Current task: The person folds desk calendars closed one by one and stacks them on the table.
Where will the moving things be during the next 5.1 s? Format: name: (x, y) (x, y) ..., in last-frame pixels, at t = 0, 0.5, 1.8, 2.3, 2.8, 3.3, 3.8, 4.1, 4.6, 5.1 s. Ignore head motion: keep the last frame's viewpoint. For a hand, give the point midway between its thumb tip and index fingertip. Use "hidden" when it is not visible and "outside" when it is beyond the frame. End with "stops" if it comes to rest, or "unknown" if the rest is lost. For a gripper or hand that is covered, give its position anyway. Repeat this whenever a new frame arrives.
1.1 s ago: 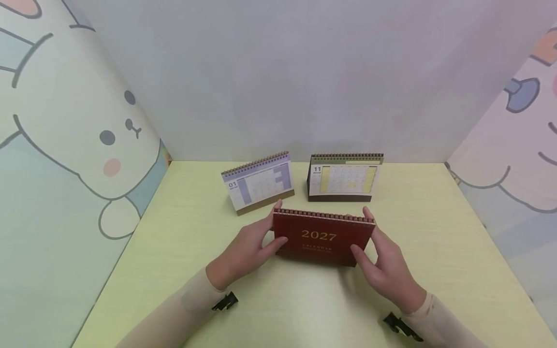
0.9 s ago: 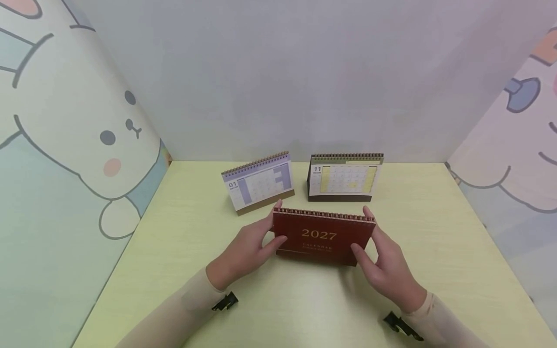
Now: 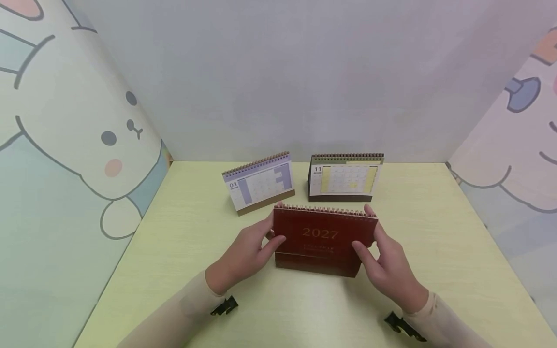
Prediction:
red 2027 desk calendar: (321, 242) (319, 249) (310, 265) (311, 273) stops
left hand: (285, 224) (284, 241) (278, 255) (281, 262) (281, 264) (280, 264) (280, 264) stops
right hand: (361, 228) (353, 232) (344, 271) (343, 278) (344, 280) stops

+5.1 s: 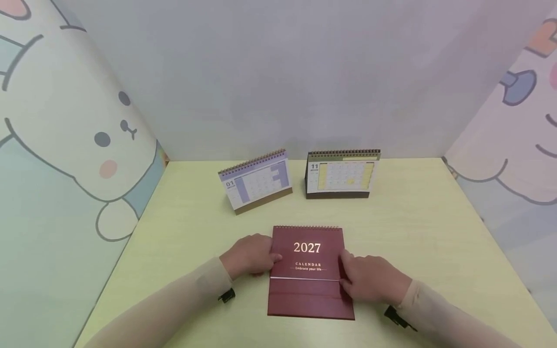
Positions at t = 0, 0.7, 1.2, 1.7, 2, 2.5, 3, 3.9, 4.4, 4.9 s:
left hand: (276, 266) (269, 230) (291, 251) (304, 266) (308, 266) (308, 273) unknown
right hand: (345, 279) (348, 236) (333, 246) (321, 259) (318, 261) (317, 264) (315, 266) (314, 275) stops

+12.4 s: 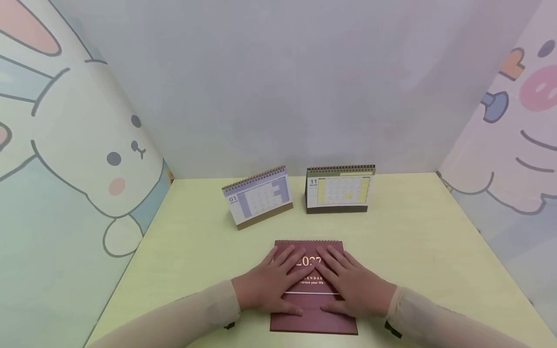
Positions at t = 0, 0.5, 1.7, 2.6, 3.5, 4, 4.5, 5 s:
right hand: (316, 290) (316, 290) (324, 265) (339, 261) (340, 268) (339, 267) (339, 264) (339, 261)

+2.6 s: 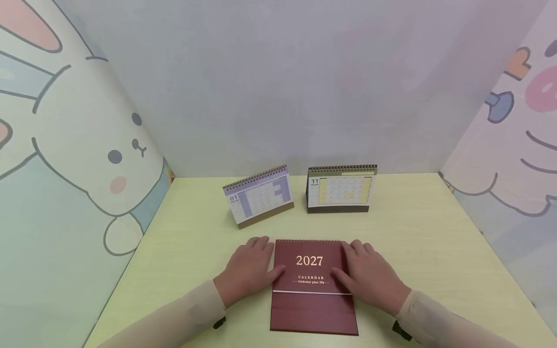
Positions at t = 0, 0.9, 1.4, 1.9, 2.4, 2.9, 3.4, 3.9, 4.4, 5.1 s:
red 2027 desk calendar: (312, 285) (312, 285) (312, 285) (311, 285) (314, 282) (313, 276) (313, 273) (312, 270) (307, 269) (298, 270)
left hand: (277, 260) (281, 263) (281, 263) (282, 263) (285, 260) (284, 253) (280, 250) (278, 247) (273, 244) (264, 245)
right hand: (340, 261) (341, 269) (340, 268) (341, 265) (340, 261) (342, 255) (346, 252) (345, 249) (340, 248) (332, 247)

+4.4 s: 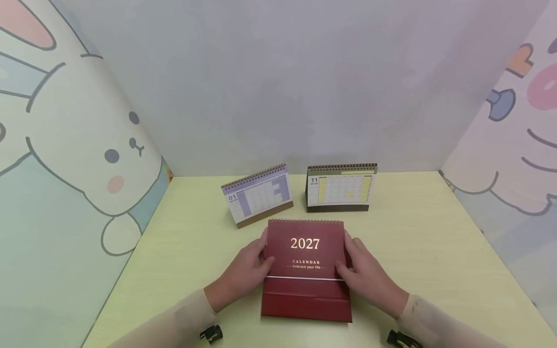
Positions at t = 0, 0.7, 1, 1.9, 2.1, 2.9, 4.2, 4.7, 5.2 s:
red 2027 desk calendar: (306, 270) (297, 270) (293, 272) (278, 274) (274, 275) (261, 277) (249, 282) stops
left hand: (272, 244) (263, 245) (258, 247) (244, 251) (240, 252) (228, 255) (218, 262) stops
right hand: (339, 247) (331, 247) (326, 249) (309, 250) (305, 251) (289, 261) (273, 271) stops

